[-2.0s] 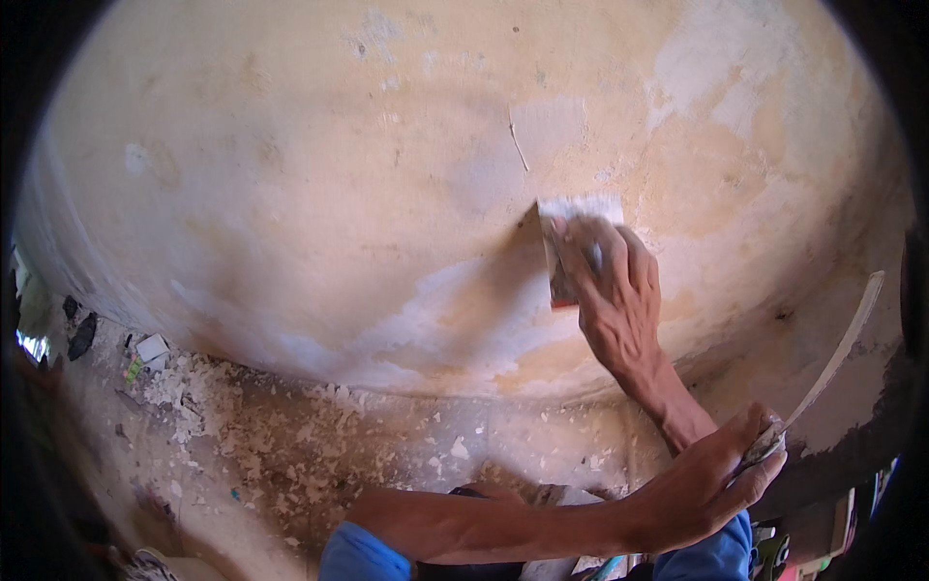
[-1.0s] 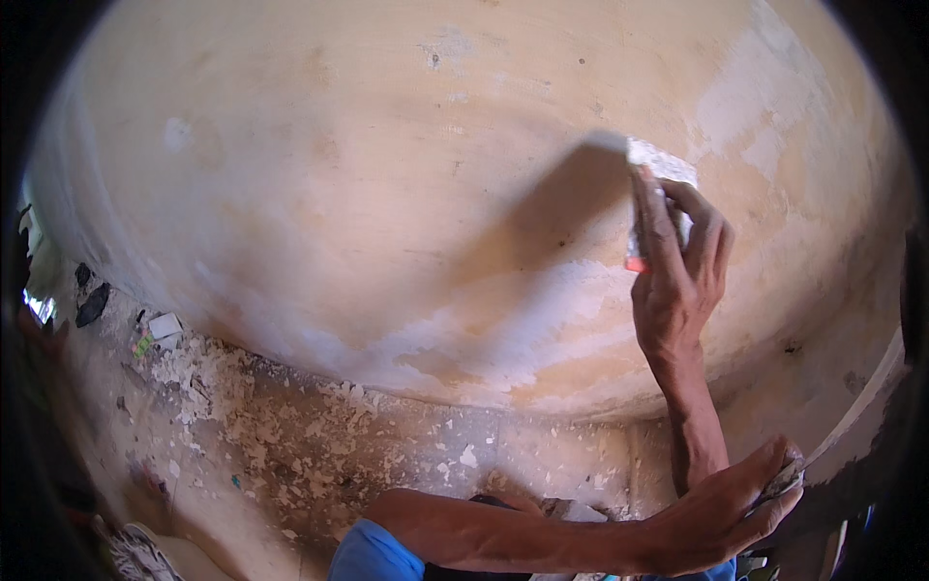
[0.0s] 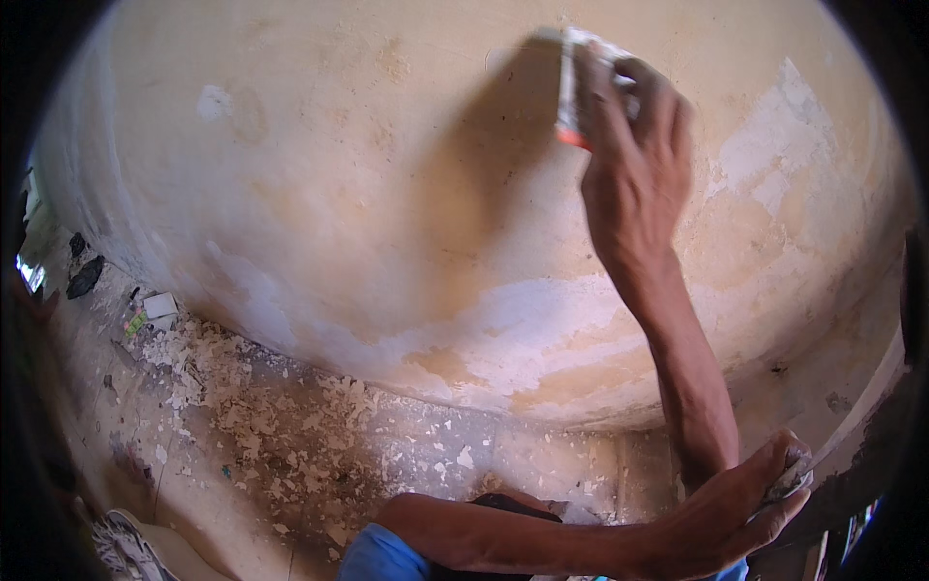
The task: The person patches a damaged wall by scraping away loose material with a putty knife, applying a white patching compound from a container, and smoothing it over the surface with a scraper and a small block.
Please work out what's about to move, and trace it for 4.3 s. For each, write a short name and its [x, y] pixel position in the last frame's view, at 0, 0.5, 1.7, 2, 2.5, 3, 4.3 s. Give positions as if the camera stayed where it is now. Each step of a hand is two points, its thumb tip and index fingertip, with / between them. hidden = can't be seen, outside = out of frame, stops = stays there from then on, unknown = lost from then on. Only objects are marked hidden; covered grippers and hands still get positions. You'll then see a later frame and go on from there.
rectangular scraper with orange edge: [598, 92] [566, 76] [627, 341] [687, 316] [693, 328] [629, 308] [641, 314]
metal putty knife: [835, 439] [824, 424] [797, 462] [784, 483] [777, 472] [770, 470] [777, 460]
left hand: [787, 510]/[790, 476] [787, 493]/[799, 462] [759, 506]/[762, 491] [753, 517]/[757, 499] [752, 505]/[749, 493] [745, 503]/[744, 488] [756, 498]/[755, 488]
right hand: [575, 131]/[573, 65] [565, 121]/[545, 70] [622, 353]/[625, 320] [669, 336]/[682, 306] [684, 339]/[698, 302] [628, 316]/[649, 277] [630, 328]/[647, 288]

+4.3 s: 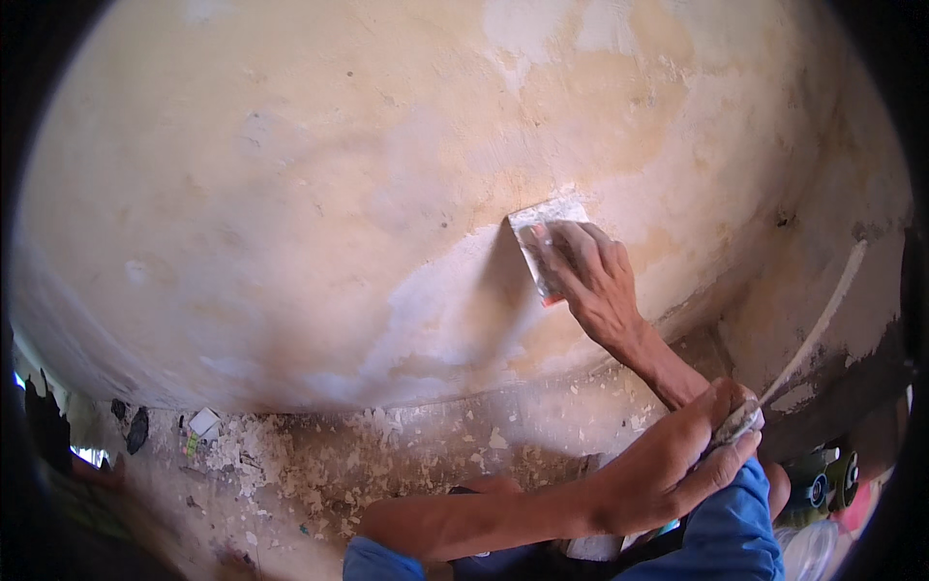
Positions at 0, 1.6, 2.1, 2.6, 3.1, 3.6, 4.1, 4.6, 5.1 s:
rectangular scraper with orange edge: [556, 247] [734, 335] [696, 318] [703, 341] [736, 319] [679, 214] [629, 182] [647, 160] [634, 176]
metal putty knife: [781, 381] [681, 361] [681, 361] [633, 349] [645, 352] [727, 397] [720, 405] [731, 416] [725, 411]
left hand: [753, 448]/[760, 426] [676, 374]/[670, 392] [668, 384]/[668, 389] [606, 378]/[634, 341] [633, 381]/[643, 343] [685, 436]/[718, 383] [666, 449]/[702, 397] [680, 452]/[716, 399] [669, 449]/[705, 400]
right hand: [559, 265]/[540, 220] [762, 353]/[731, 338] [707, 329]/[703, 315] [718, 353]/[705, 333] [741, 335]/[736, 308] [668, 232]/[682, 187] [616, 211]/[629, 155] [641, 180]/[650, 125] [628, 189]/[636, 134]

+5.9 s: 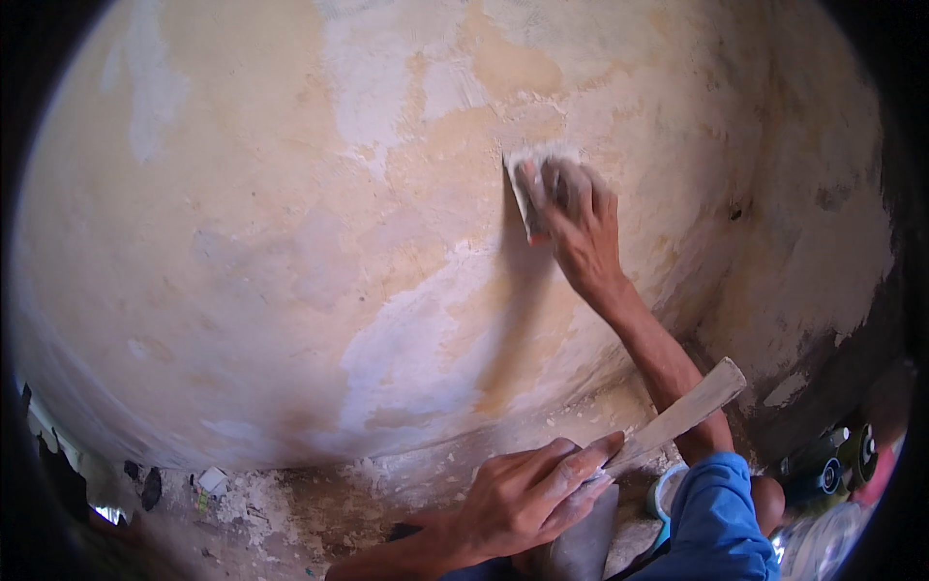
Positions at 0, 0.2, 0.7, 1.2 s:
rectangular scraper with orange edge: [546, 190] [564, 189] [562, 156] [514, 167]
right hand: [548, 215]/[523, 169] [564, 209]/[549, 160] [559, 179]/[548, 127] [520, 200]/[500, 149]

